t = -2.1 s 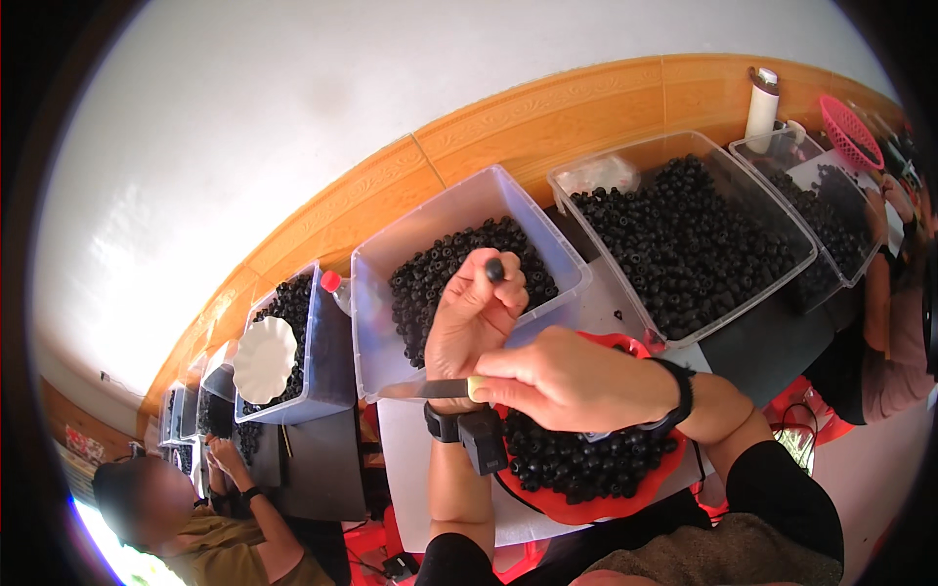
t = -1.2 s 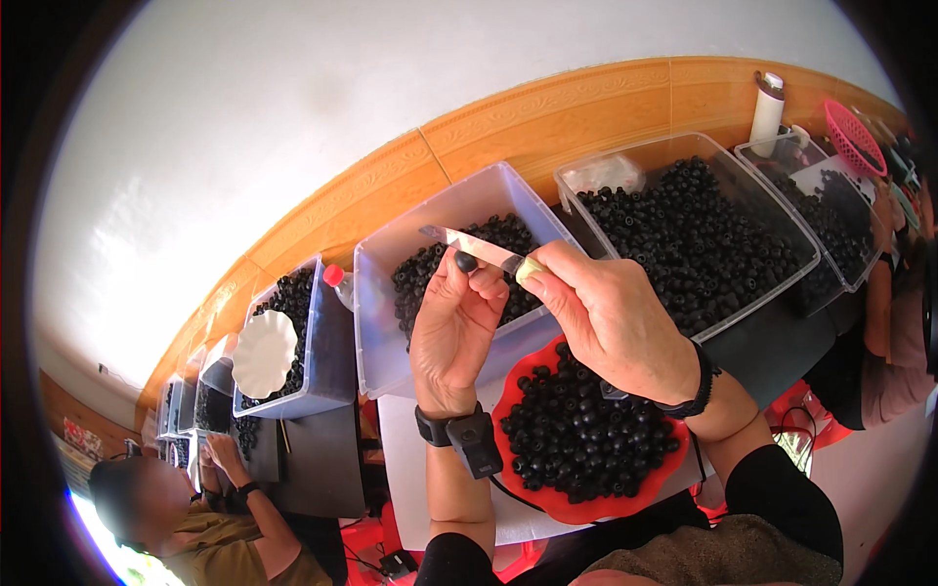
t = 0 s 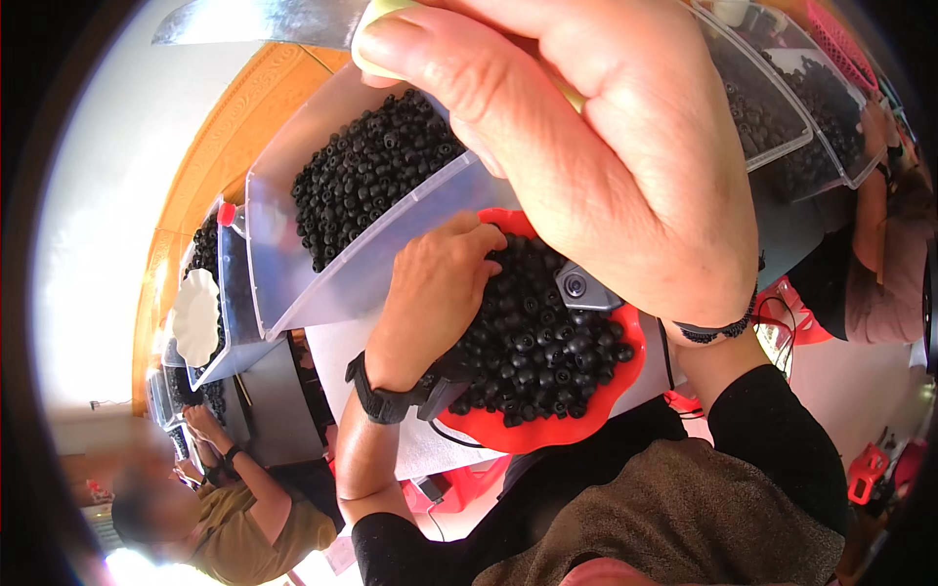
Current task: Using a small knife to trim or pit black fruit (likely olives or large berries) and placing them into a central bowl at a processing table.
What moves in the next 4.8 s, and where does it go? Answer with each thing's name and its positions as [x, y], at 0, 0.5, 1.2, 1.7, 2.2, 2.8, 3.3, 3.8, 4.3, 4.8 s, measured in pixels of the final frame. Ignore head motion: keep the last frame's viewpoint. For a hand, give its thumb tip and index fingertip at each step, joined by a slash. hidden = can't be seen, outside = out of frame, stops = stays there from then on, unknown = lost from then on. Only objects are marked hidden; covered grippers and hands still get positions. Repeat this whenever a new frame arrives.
small knife with pale yellow handle: [337, 21] [355, 8] [544, 363] [528, 386] [523, 399] [547, 379] [535, 382] [533, 388] [535, 403] [541, 399]
black olive: hidden [487, 262] [445, 356] [464, 372] [465, 382] [475, 381] [480, 381] [486, 380] [487, 376] [489, 372]
left hand: [488, 258]/[493, 242] [481, 277]/[480, 261] [424, 377]/[437, 341] [450, 388]/[445, 352] [456, 389]/[451, 371] [460, 394]/[471, 366] [463, 394]/[468, 372] [468, 388]/[469, 367] [468, 401]/[482, 372] [472, 386]/[479, 358]
right hand: [400, 55]/[411, 66] [422, 53]/[490, 67] [568, 397]/[574, 375] [553, 413]/[560, 404] [546, 418]/[549, 440] [574, 407]/[572, 409] [566, 404]/[567, 414] [559, 410]/[561, 425] [568, 428]/[565, 429] [557, 417]/[578, 414]

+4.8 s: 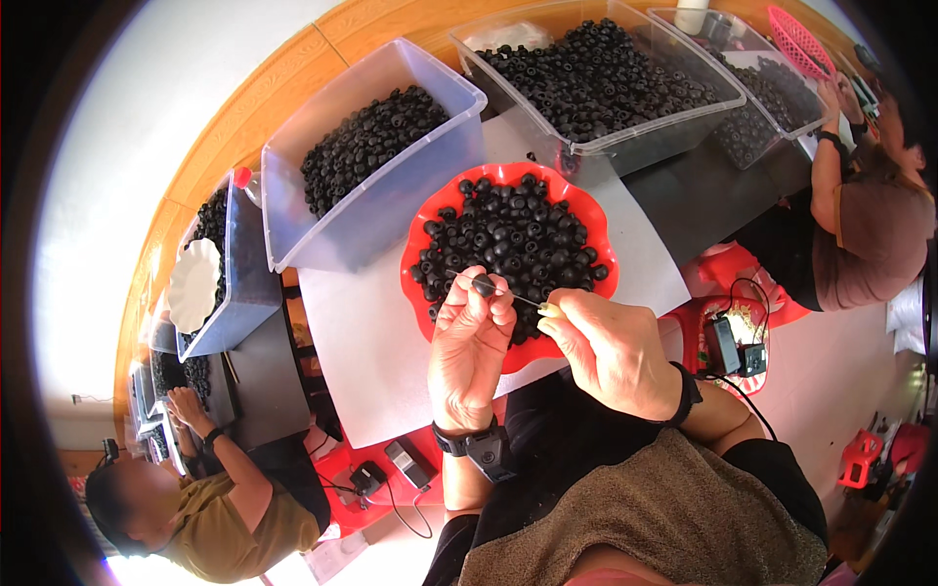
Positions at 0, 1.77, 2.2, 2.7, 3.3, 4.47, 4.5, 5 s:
small knife with pale yellow handle: [531, 303] [654, 213] [637, 207] [636, 205] [644, 206] [653, 187] stops
left hand: [467, 295]/[473, 275] [270, 493]/[225, 429] [226, 454]/[203, 415] [482, 375]/[477, 354] [558, 258]/[560, 235] [386, 322]/[393, 306] [387, 321]/[393, 306] [401, 310]/[396, 293]
right hand: [546, 321]/[565, 316] [658, 238]/[661, 244] [633, 227]/[645, 236] [629, 229]/[634, 233] [636, 230]/[644, 236] [641, 213]/[651, 224] stops

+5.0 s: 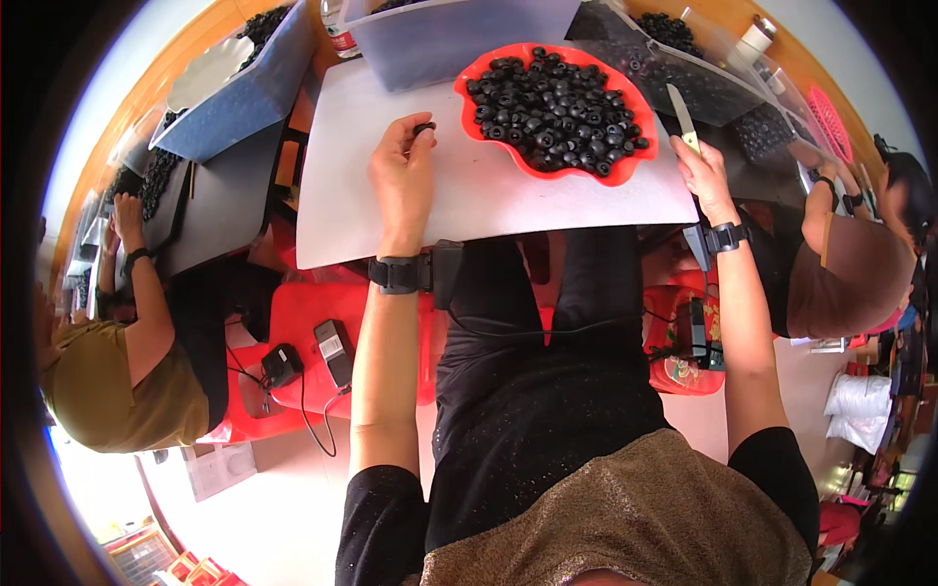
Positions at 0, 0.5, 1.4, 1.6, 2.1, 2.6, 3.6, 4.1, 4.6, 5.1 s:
black olive: [424, 129] [420, 127] [416, 135] [417, 137] [410, 134] [413, 133] [409, 132] [404, 130] stops
left hand: [428, 132]/[429, 118] [420, 128]/[416, 118] [420, 136]/[415, 123] [423, 138]/[415, 126] [414, 137]/[406, 122] [417, 138]/[412, 126] [415, 133]/[409, 120] [404, 134]/[400, 119] stops
right hand: [674, 141]/[678, 156] [671, 141]/[676, 156] [672, 144]/[677, 162] [673, 144]/[677, 162] [674, 144]/[676, 161] [675, 142]/[676, 158] [673, 143]/[672, 158] [661, 137]/[658, 154] [659, 139]/[657, 159] [661, 144]/[664, 164]

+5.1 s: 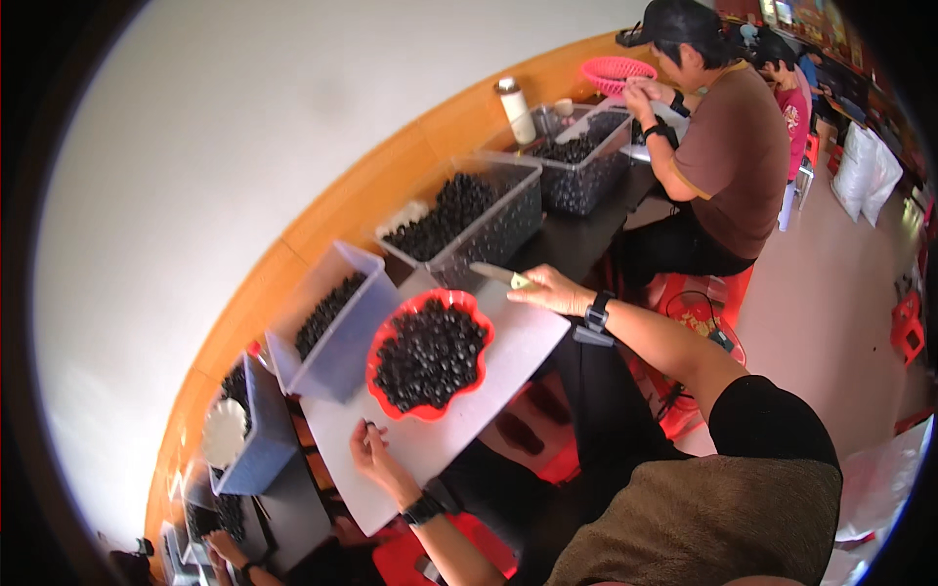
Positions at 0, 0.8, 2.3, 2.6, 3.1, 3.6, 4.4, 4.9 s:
small knife with pale yellow handle: [507, 277] [502, 267] [527, 280] [490, 295] [441, 379] [432, 380] [413, 371] [412, 354]
black olive: [369, 426] hidden [369, 430] [388, 401] [402, 386] [400, 381] stops
left hand: [371, 429]/[363, 421] [359, 419]/[351, 410] [371, 432]/[363, 422] [383, 406]/[382, 395] [396, 392]/[398, 381] [394, 386]/[396, 379] [390, 385]/[389, 375] [398, 383]/[397, 377]
right hand: [508, 297]/[525, 303] [503, 289]/[517, 294] [524, 295]/[534, 296] [494, 304]/[502, 293] [458, 384]/[451, 364] [452, 383]/[439, 362] [434, 376]/[424, 356] [428, 363]/[435, 355]

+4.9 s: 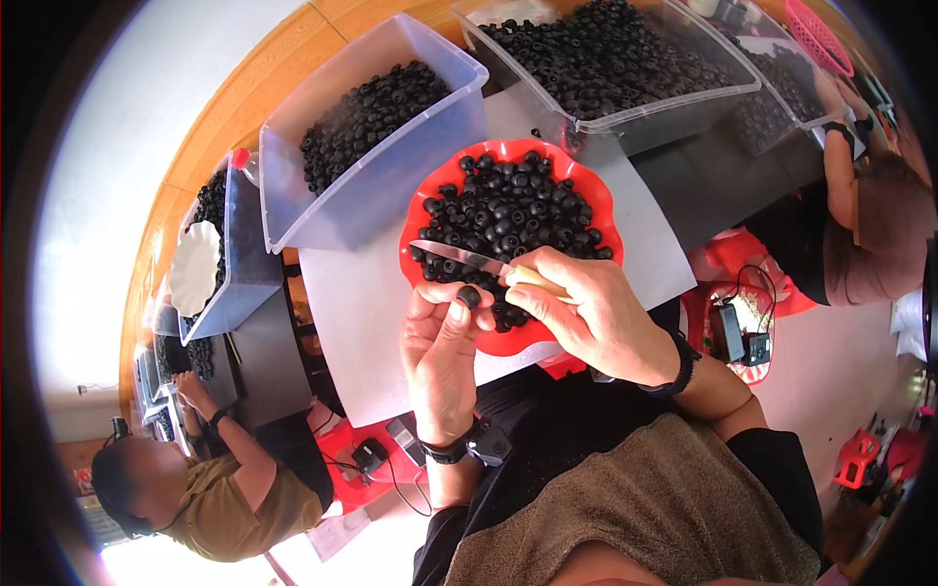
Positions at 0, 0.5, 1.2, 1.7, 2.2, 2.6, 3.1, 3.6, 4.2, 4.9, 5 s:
small knife with pale yellow handle: [495, 267] [483, 269] [486, 288] [507, 244] [477, 269] [517, 279] [514, 288] [493, 337] [526, 287] [530, 281] [539, 274]
black olive: [467, 296] [482, 302] [485, 293] [487, 287] [484, 287] [482, 287] [478, 287] [505, 285] [490, 286] [497, 287] [500, 286]
left hand: [459, 303]/[459, 290] [478, 308]/[468, 298] [476, 299]/[471, 282] [480, 293]/[472, 283] [493, 298]/[481, 287] [473, 294]/[471, 278] [467, 297]/[463, 281] [495, 292]/[491, 281] [479, 296]/[472, 279] [484, 289]/[482, 278] [484, 292]/[482, 279]
right hand: [520, 296]/[532, 283] [511, 303]/[507, 279] [515, 335]/[514, 307] [518, 283]/[523, 271] [508, 297]/[516, 273] [539, 290]/[538, 314] [539, 292]/[537, 333] [521, 339]/[529, 378] [552, 292]/[544, 333] [557, 292]/[556, 331] [563, 283]/[560, 319]

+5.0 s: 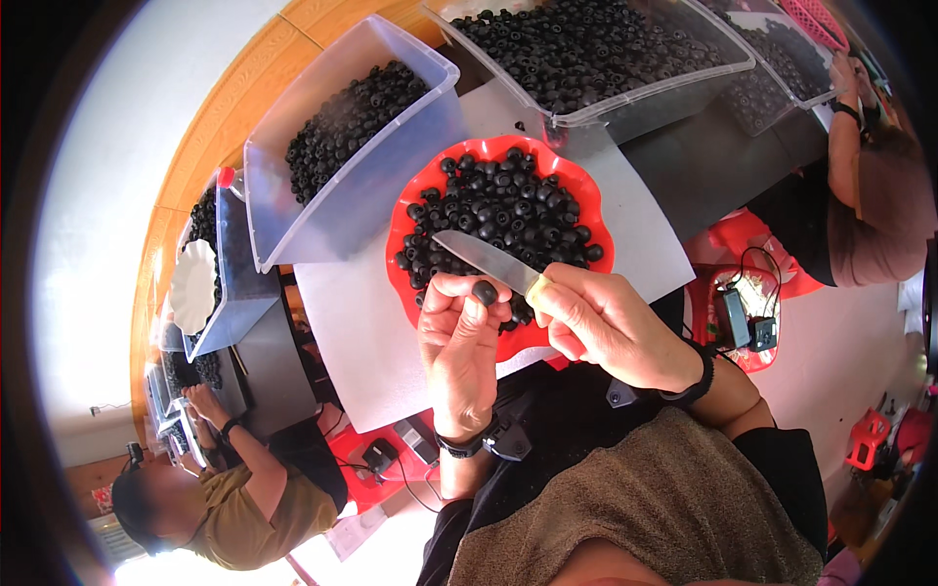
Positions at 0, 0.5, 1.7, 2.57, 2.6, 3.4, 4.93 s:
small knife with pale yellow handle: [523, 280] [513, 287] [526, 266] [581, 249] [581, 250] [570, 261] [512, 294]
black olive: [485, 293] [482, 291] [518, 305] hidden hidden hidden hidden
black olive: hidden hidden hidden hidden hidden [424, 217] [462, 281]
left hand: [470, 300]/[468, 287] [472, 297]/[465, 282] [510, 315]/[507, 301] [403, 217]/[413, 200] [405, 219]/[418, 200] [430, 225]/[422, 205] [438, 286]/[448, 265]
right hand: [547, 289]/[548, 324] [536, 299]/[542, 326] [517, 317]/[538, 314] [581, 285]/[595, 304] [581, 286]/[595, 305] [570, 293]/[589, 312] [521, 318]/[523, 332]

